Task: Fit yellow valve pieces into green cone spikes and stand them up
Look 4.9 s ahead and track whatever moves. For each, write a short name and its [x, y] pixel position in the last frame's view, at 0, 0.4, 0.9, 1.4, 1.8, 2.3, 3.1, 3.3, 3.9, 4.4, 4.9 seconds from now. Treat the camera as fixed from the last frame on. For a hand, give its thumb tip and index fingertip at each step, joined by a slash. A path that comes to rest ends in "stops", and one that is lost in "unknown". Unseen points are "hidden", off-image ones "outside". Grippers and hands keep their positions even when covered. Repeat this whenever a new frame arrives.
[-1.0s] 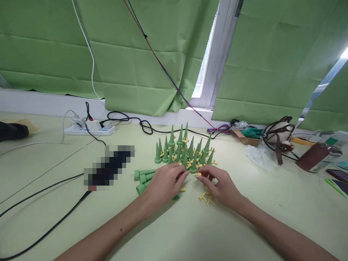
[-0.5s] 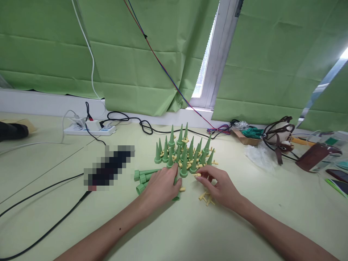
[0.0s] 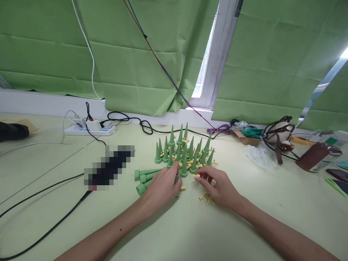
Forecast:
green cone spike: [177, 183] [178, 173] [182, 171] [185, 177] [186, 177] [183, 172] [185, 173] [186, 174] [187, 175] stops
left hand: [177, 177]/[176, 178] [178, 170]/[176, 172] [184, 173]/[182, 170] [189, 180]/[186, 181] [189, 181]/[190, 183] [189, 175]/[188, 176] [192, 177]/[191, 178] [192, 178]/[193, 178] [192, 180]/[194, 179] [192, 181]/[195, 180] [193, 183]/[196, 183]
right hand: [198, 177]/[197, 178] [198, 178]/[197, 179] [198, 178]/[197, 179] [199, 175]/[197, 176] [199, 174]/[198, 174] [200, 173]/[198, 173] [198, 178]/[196, 178] [198, 178]/[195, 179] [198, 178]/[196, 181] [198, 178]/[199, 184] [198, 176]/[206, 189]

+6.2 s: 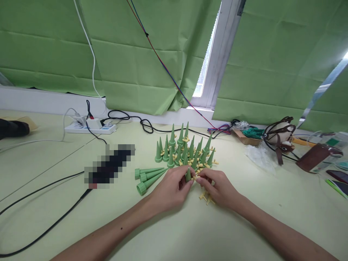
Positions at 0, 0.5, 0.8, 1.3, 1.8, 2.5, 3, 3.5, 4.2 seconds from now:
right hand: [197, 177]/[201, 185] [198, 179]/[197, 180] [197, 178]/[202, 186] [198, 179]/[197, 180] [197, 178]/[200, 184] [197, 178]/[198, 184] [197, 179]/[196, 180] [197, 180]/[195, 178] [197, 179]/[198, 183]

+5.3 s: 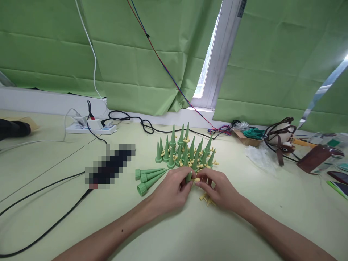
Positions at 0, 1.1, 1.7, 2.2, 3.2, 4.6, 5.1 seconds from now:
green cone spike: [189, 178] [189, 178] [190, 178] [189, 179] [186, 173] [174, 162] [175, 164]
small yellow valve piece: [197, 180] [197, 180] [198, 181] [198, 181] [195, 175] [180, 163] [181, 165]
left hand: [191, 181]/[196, 182] [191, 181]/[196, 182] [191, 182]/[197, 184] [191, 182]/[197, 185] [188, 177]/[192, 178] [173, 165]/[174, 170] [176, 164]/[175, 169]
right hand: [198, 182]/[196, 180] [198, 181]/[196, 181] [199, 181]/[198, 185] [199, 180]/[202, 188] [203, 171]/[205, 183] [204, 170]/[207, 183] [211, 162]/[213, 175]

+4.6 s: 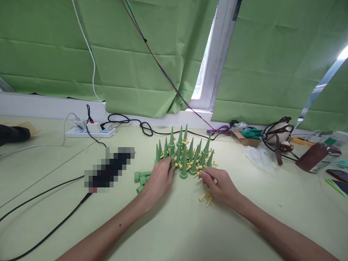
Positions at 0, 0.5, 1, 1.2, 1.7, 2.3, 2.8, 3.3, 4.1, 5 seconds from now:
green cone spike: [140, 190] [140, 190] [140, 190] [140, 190] [155, 180] [159, 184] [193, 182] [185, 178] [188, 182] [188, 181]
small yellow valve piece: hidden [211, 177] [211, 177] [211, 177] [211, 177] [212, 176] [210, 178] [208, 180] hidden [199, 174]
left hand: [172, 167]/[173, 172] [175, 166]/[174, 171] [174, 156]/[170, 164] [161, 153]/[158, 160] [149, 181]/[150, 182] [152, 186]/[150, 191] [192, 185]/[188, 187] [186, 184]/[181, 185] [188, 181]/[184, 186] [189, 182]/[189, 181]
right hand: [202, 172]/[206, 185] [209, 163]/[211, 176] [211, 164]/[214, 173] [211, 167]/[218, 177] [206, 173]/[214, 183] [212, 177]/[217, 183] [210, 177]/[214, 179] [209, 180]/[214, 187] [207, 176]/[209, 183] [204, 173]/[201, 178]

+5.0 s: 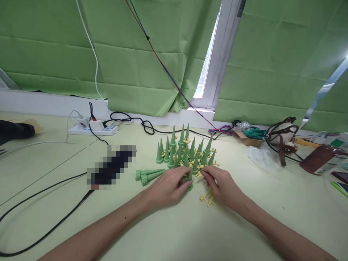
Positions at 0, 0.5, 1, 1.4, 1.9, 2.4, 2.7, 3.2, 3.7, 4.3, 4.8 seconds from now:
small yellow valve piece: [201, 173] [200, 175] [197, 178] [198, 180] [197, 180] [198, 175] stops
left hand: [190, 181]/[190, 180] [193, 184]/[190, 184] [193, 183]/[192, 188] [194, 184]/[192, 189] [194, 183]/[191, 188] [191, 179]/[185, 176] [191, 181]/[185, 182] [193, 181]/[183, 187] [194, 175]/[185, 185] [194, 175]/[184, 185] [194, 178]/[189, 186]
right hand: [205, 172]/[202, 177] [206, 174]/[200, 176] [204, 180]/[198, 176] [201, 182]/[198, 182] [201, 181]/[200, 186] [203, 178]/[202, 182] [203, 177]/[202, 181] [202, 177]/[200, 181] [203, 177]/[201, 181] [202, 178]/[201, 183] [201, 179]/[200, 184]

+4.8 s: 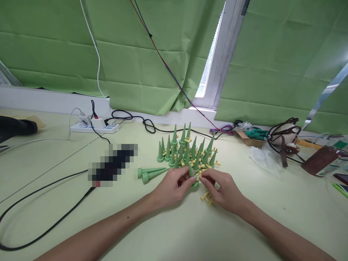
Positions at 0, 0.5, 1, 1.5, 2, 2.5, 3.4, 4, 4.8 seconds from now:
green cone spike: [193, 176] [194, 177] [194, 174] [201, 177] [199, 188] [197, 183] [199, 176] [198, 179] [197, 176]
small yellow valve piece: [199, 176] [201, 175] [202, 172] [205, 172] [203, 175] [203, 175] [206, 172] [205, 174] [203, 177]
left hand: [196, 177]/[191, 185] [195, 181]/[198, 179] [195, 182]/[198, 170] [193, 170]/[188, 191] [197, 178]/[189, 191] [199, 183]/[186, 188] [193, 180]/[190, 179] [192, 171]/[187, 194] [199, 180]/[193, 184]
right hand: [203, 178]/[202, 183] [202, 176]/[202, 184] [203, 173]/[204, 181] [207, 172]/[206, 177] [207, 174]/[204, 180] stops

